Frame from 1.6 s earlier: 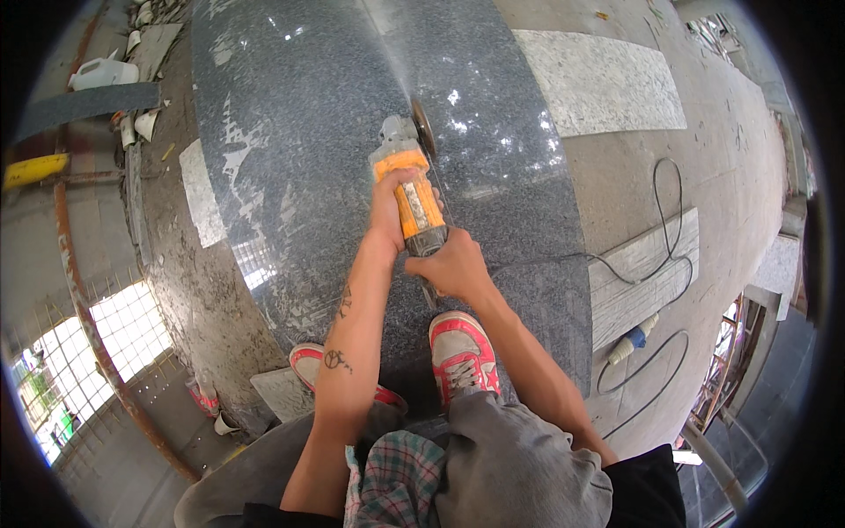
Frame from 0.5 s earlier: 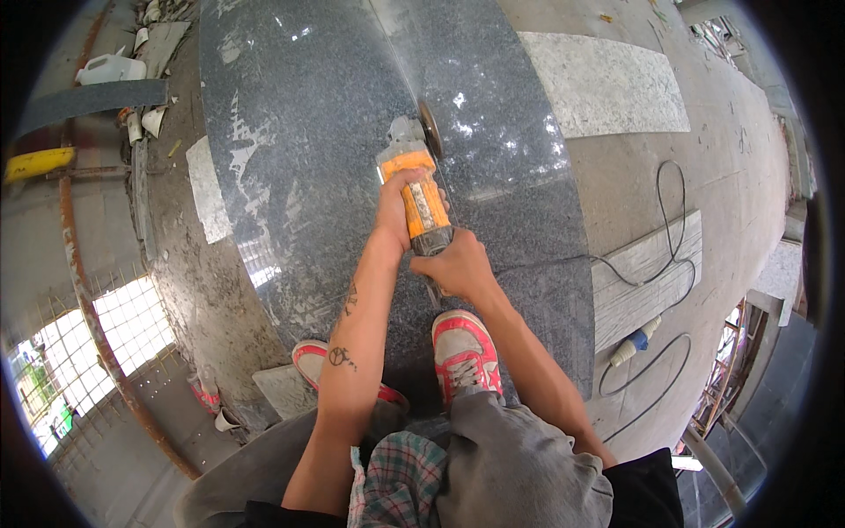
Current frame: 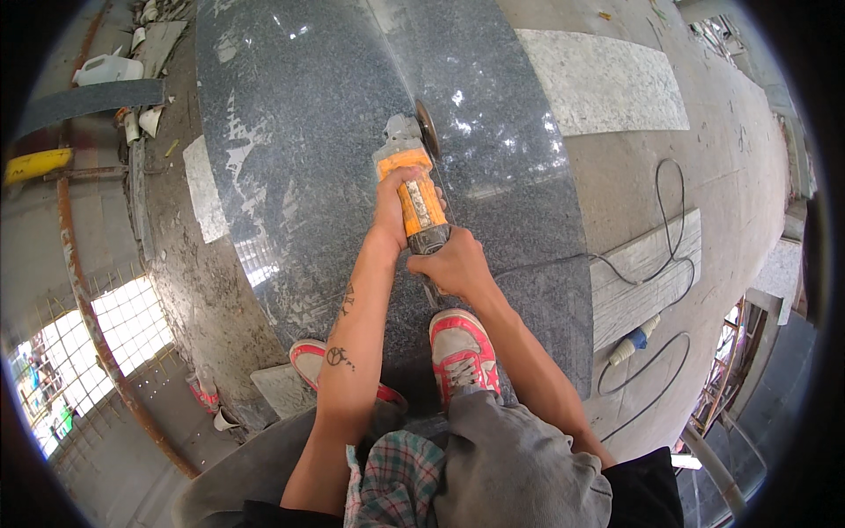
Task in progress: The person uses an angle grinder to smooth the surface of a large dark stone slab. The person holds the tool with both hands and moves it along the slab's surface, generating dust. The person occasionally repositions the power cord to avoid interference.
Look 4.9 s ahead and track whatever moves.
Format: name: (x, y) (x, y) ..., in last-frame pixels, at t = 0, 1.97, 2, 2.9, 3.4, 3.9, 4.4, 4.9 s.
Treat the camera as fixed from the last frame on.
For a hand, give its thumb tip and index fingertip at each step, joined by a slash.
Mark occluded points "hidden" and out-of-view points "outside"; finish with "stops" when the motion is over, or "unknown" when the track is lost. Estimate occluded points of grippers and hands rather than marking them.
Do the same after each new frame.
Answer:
orange angle grinder: (415, 186) (420, 203) (420, 207) (427, 226) (410, 176) (421, 210) stops
left hand: (415, 170)/(431, 176) (421, 185)/(437, 194) (422, 190)/(437, 195) (427, 209)/(443, 218) (412, 158)/(428, 168) (422, 188)/(438, 195) (423, 196)/(440, 205) (424, 195)/(439, 201)
right hand: (414, 265)/(437, 254) (421, 279)/(442, 263) (423, 283)/(442, 267) (427, 300)/(447, 282) (412, 251)/(435, 243) (422, 283)/(443, 270) stops

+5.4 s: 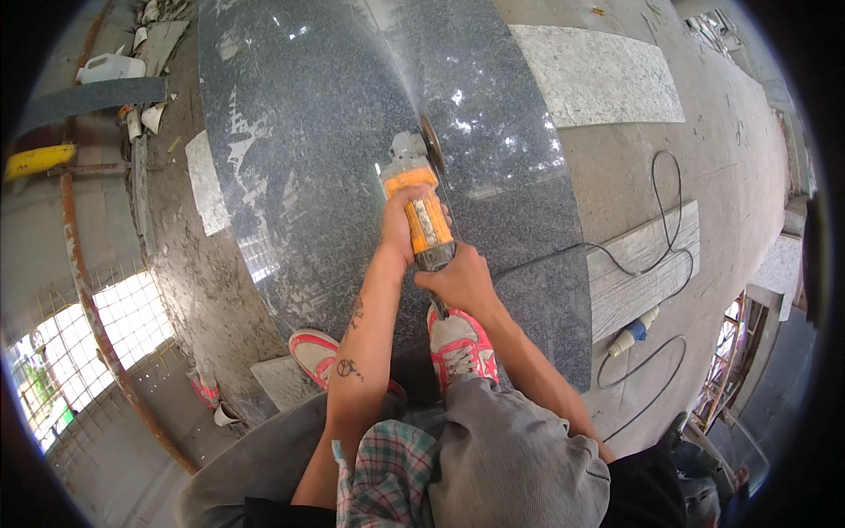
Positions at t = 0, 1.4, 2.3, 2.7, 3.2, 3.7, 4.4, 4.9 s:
orange angle grinder: (419, 203) (419, 202) (431, 232) (427, 221) (424, 211) (428, 226) (426, 219) (430, 232)
left hand: (421, 188)/(436, 192) (421, 188)/(436, 192) (430, 214)/(447, 222) (428, 206)/(444, 214) (423, 197)/(442, 207) (428, 211)/(446, 218) (428, 205)/(444, 213) (434, 217)/(448, 223)
right hand: (421, 277)/(442, 262) (423, 279)/(442, 263) (432, 302)/(450, 285) (429, 295)/(449, 280) (427, 289)/(448, 271) (431, 300)/(450, 283) (429, 296)/(449, 277) (433, 304)/(452, 286)

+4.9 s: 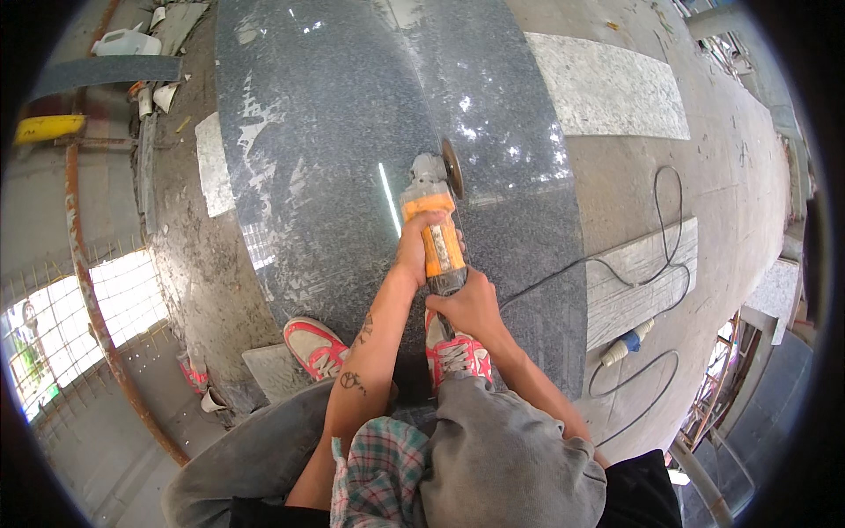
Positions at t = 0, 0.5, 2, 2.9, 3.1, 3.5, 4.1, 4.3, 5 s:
orange angle grinder: (434, 227) (423, 186) (436, 226) (438, 239) (432, 198) (292, 155) (366, 135) (410, 153) (598, 46)
black power cord with blue and white plug: (636, 284) (636, 284) (636, 284) (636, 284) (636, 284) (559, 316) (670, 447) (622, 500) (604, 298)
left hand: (439, 213)/(452, 220) (426, 169)/(440, 177) (438, 210)/(451, 211) (443, 223)/(456, 225) (429, 181)/(446, 180) (254, 122)/(294, 106) (318, 102)/(354, 67) (353, 103)/(416, 76) (626, 17)/(631, 21)
right hand: (433, 299)/(452, 282) (421, 263)/(446, 255) (432, 299)/(452, 283) (438, 312)/(459, 292) (433, 283)/(458, 256) (545, 322)/(549, 309) (690, 478)/(688, 477) (641, 523)/(642, 514) (578, 339)/(582, 341)

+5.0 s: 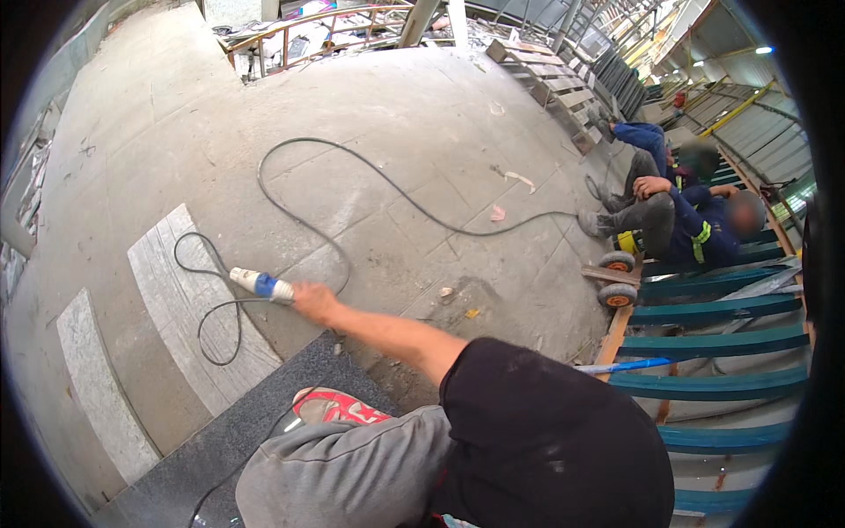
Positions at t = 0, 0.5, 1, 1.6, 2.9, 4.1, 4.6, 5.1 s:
orange angle grinder: outside hidden outside outside (242, 496) stops
black power cord with blue and white plug: (244, 301) (259, 179) (185, 344) (200, 306) (227, 332) stops
right hand: (301, 294)/(303, 286) (313, 82)/(329, 86) (214, 418)/(178, 413) (202, 393)/(199, 374) (283, 493)/(269, 476) (282, 494)/(271, 476) (280, 501)/(275, 479) (283, 499)/(278, 477)

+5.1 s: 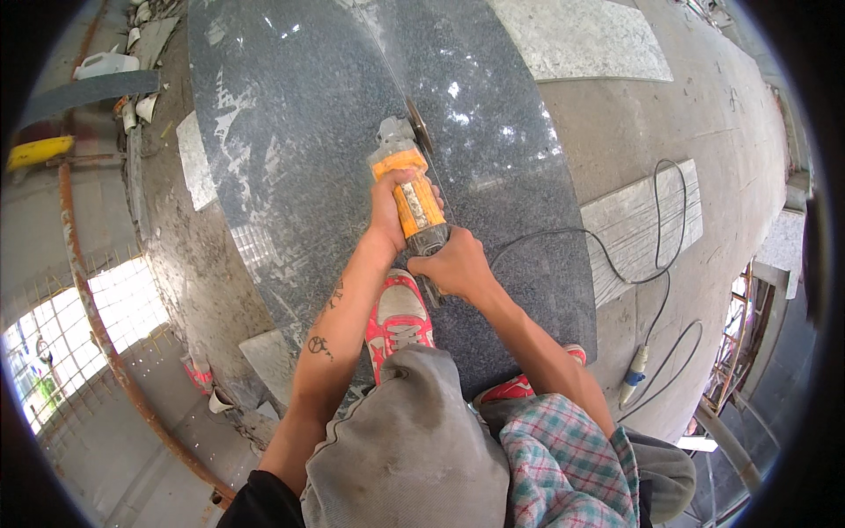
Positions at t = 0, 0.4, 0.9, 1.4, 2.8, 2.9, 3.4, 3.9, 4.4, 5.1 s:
orange angle grinder: (411, 189) (407, 182) (409, 185) (407, 186) (414, 198) (412, 195) (412, 198) (416, 204) stops
left hand: (406, 169)/(427, 174) (405, 166)/(425, 174) (407, 168)/(427, 176) (405, 169)/(427, 177) (411, 179)/(432, 186) (410, 176)/(431, 183) (409, 179)/(431, 187) (413, 187)/(432, 189) (415, 191)/(431, 190) (417, 193)/(434, 194)
right hand: (412, 260)/(434, 249) (413, 260)/(435, 247) (415, 261)/(434, 248) (416, 262)/(433, 248) (422, 271)/(437, 256) (421, 268)/(436, 254) (420, 272)/(436, 257) (421, 277)/(437, 260) (422, 281)/(439, 260) (419, 284)/(439, 267)

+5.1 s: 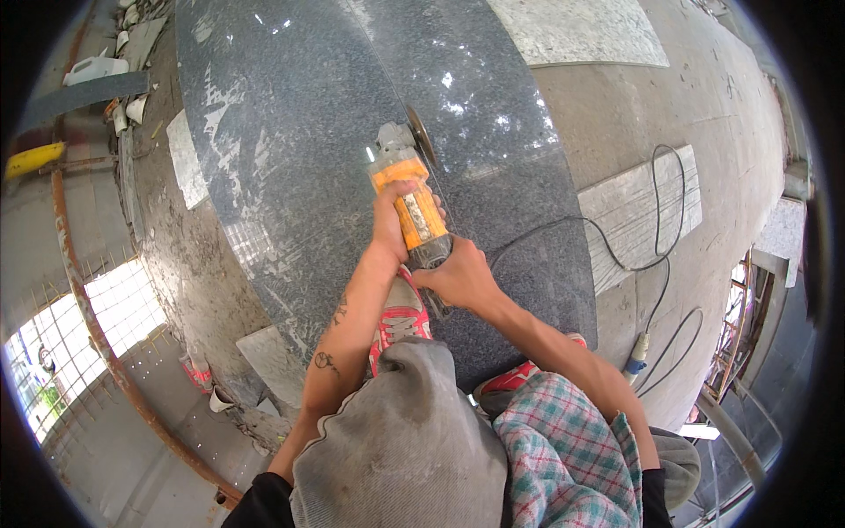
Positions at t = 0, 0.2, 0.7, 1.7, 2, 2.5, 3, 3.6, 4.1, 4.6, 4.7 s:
orange angle grinder: (412, 199) (407, 189) (409, 191) (411, 197) (413, 201) (409, 190) (405, 183) (410, 195) (410, 196) (414, 200) (417, 205)
left hand: (410, 182)/(428, 184) (406, 174)/(425, 177) (406, 176)/(424, 178) (408, 182)/(425, 179) (409, 182)/(427, 179) (406, 174)/(424, 173) (404, 168)/(422, 168) (408, 180)/(426, 180) (408, 182)/(426, 180) (411, 186)/(429, 184) (413, 190)/(430, 189)

